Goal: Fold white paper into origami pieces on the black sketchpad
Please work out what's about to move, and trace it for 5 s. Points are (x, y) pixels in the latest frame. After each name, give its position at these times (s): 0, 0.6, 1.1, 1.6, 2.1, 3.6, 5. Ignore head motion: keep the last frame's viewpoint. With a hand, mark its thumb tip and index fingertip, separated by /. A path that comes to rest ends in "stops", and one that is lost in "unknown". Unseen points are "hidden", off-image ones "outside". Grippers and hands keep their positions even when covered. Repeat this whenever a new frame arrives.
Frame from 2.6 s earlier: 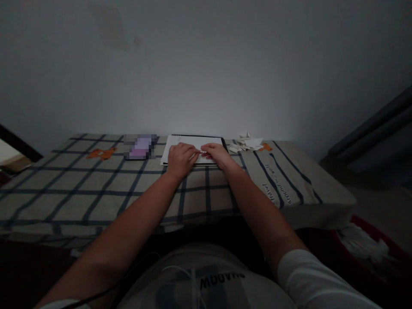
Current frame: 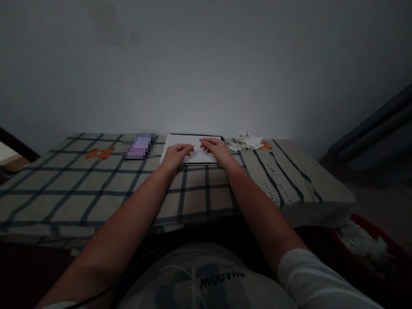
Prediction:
small folded white paper piece: (198, 151) (198, 154) (200, 153) (200, 153) (201, 155) (207, 149) (208, 150)
left hand: (194, 147)/(193, 150) (199, 150)/(197, 152) (199, 153)/(197, 152) (198, 153)/(198, 155) (201, 159)/(199, 158) (201, 162)/(202, 154) (200, 164)/(203, 154)
right hand: (201, 143)/(198, 142) (201, 143)/(200, 147) (204, 140)/(203, 145) (204, 140)/(203, 144) (205, 139)/(204, 144) (215, 136)/(214, 140) (216, 137)/(215, 140)

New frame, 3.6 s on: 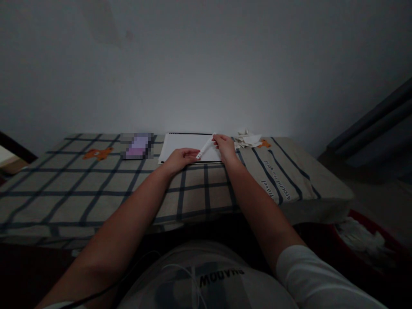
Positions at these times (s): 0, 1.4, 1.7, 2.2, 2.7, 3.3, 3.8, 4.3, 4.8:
small folded white paper piece: (205, 148) (206, 149) (206, 149) (206, 150) (198, 150) (195, 155) (195, 155) (194, 156) (197, 152)
left hand: (200, 161)/(201, 153) (199, 163)/(202, 153) (200, 159)/(202, 151) (200, 161)/(203, 159) (197, 152)/(195, 146) (196, 152)/(188, 142) (196, 153)/(189, 142) (196, 153)/(188, 141) (199, 157)/(196, 151)
right hand: (214, 135)/(213, 139) (215, 135)/(214, 138) (214, 136)/(213, 139) (212, 138)/(211, 141) (200, 143)/(200, 146) (196, 149)/(196, 152) (197, 148)/(197, 153) (196, 150)/(196, 153) (199, 145)/(199, 149)

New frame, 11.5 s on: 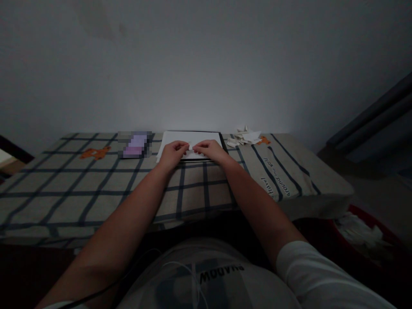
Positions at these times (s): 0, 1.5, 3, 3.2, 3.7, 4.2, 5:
small folded white paper piece: (191, 149) (190, 148) (231, 144) (231, 144) hidden hidden hidden
left hand: (190, 146)/(189, 148) (188, 146)/(186, 151) (193, 151)/(192, 155) (193, 151)/(192, 155) (195, 155)/(194, 150) (196, 162)/(193, 153) (193, 155)/(193, 157)
right hand: (194, 149)/(193, 150) (195, 149)/(195, 148) (236, 144)/(235, 145) (235, 145)/(235, 146) (206, 156)/(206, 150) (203, 162)/(202, 152) (209, 152)/(208, 154)

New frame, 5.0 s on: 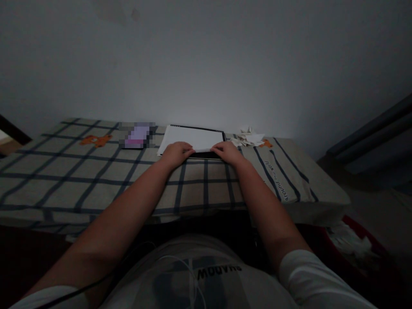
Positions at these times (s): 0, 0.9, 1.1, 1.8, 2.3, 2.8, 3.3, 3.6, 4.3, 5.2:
large white paper sheet: (193, 140) (197, 139) (198, 137) (204, 145) (206, 144) (205, 137) (202, 144) (199, 144) (203, 162) (203, 158)
left hand: (195, 151)/(194, 153) (185, 138)/(184, 132) (185, 135)/(173, 119) (182, 131)/(175, 121) (193, 144)/(186, 136) (187, 136)/(178, 136) (180, 133)/(171, 132) (178, 133)/(171, 133) (189, 141)/(184, 136) (192, 142)/(190, 141)
right hand: (211, 150)/(210, 151) (222, 135)/(220, 137) (223, 133)/(221, 134) (215, 138)/(216, 139) (215, 138)/(216, 138) (218, 141)/(215, 140) (214, 147)/(215, 150) (211, 146)/(213, 150) (212, 141)/(212, 146) (213, 140)/(219, 148)

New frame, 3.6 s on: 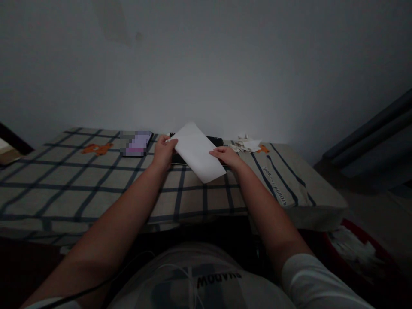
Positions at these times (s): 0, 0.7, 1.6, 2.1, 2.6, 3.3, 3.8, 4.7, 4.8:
large white paper sheet: (197, 152) (201, 169) (201, 165) (199, 164) (202, 165) stops
left hand: (178, 141)/(171, 141) (188, 149)/(183, 144) (191, 149)/(189, 148) (189, 144)/(187, 148) (189, 144)/(188, 148) (188, 144)/(186, 148) (188, 145)/(186, 148) (186, 143)/(186, 145) (186, 142)/(187, 145)

